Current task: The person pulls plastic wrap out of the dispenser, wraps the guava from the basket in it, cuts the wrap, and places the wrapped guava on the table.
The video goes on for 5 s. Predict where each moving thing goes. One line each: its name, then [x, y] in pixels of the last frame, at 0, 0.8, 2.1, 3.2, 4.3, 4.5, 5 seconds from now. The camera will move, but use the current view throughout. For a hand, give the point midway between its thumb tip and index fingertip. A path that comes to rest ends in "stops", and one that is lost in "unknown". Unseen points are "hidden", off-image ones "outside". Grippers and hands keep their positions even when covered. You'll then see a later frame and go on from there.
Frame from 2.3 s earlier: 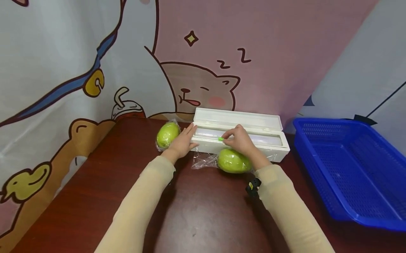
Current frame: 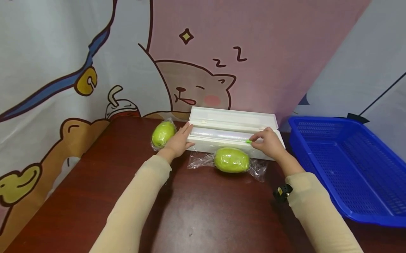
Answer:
green slide cutter tab: [249, 141] [258, 142] [276, 145] [281, 146] stops
right hand: [256, 142] [267, 144] [285, 146] [288, 148] [278, 148] [279, 149] [283, 155]

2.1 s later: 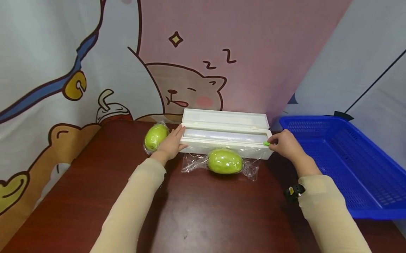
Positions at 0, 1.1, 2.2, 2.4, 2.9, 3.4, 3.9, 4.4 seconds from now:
right hand: [275, 145] [279, 147] [269, 147] [270, 148] [274, 153] [276, 157] [257, 143] [234, 161]

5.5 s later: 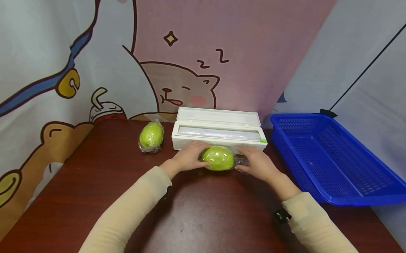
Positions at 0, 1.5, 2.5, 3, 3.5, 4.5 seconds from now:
plastic-wrapped green guava: [218, 158] [221, 167] [218, 172] stops
left hand: [216, 156] [222, 164] [226, 168] [226, 168] [228, 170] [226, 163]
right hand: [240, 159] [237, 160] [244, 155] [239, 160] [232, 149] [229, 164]

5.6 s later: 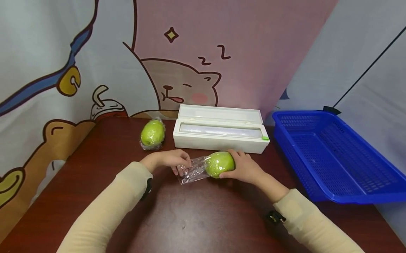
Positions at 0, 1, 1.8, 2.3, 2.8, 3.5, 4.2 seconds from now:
plastic-wrapped green guava: [219, 164] [217, 164] [218, 162] [215, 163] [217, 165] [218, 161] [214, 156]
left hand: [195, 166] [208, 151] [218, 164] [215, 158] [219, 162] [218, 155] [215, 151]
right hand: [228, 164] [226, 162] [230, 163] [231, 159] [231, 161] [231, 153] [228, 150]

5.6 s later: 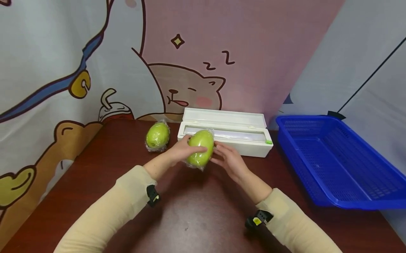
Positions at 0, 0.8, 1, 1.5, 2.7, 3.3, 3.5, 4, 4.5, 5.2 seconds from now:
plastic-wrapped green guava: [200, 148] [189, 144] [179, 139] [153, 129] [139, 127] [140, 127] [135, 129] [128, 139] stops
left hand: [205, 143] [191, 139] [180, 135] [154, 124] [137, 121] [139, 121] [131, 121] [124, 133] [127, 136] [123, 130]
right hand: [219, 145] [214, 144] [217, 146] [220, 149] [213, 149] [157, 126] [150, 128] [141, 133] [141, 136] [164, 140]

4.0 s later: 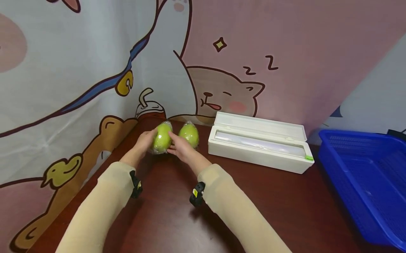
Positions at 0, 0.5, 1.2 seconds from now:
right hand: [175, 134] [174, 136] [197, 143]

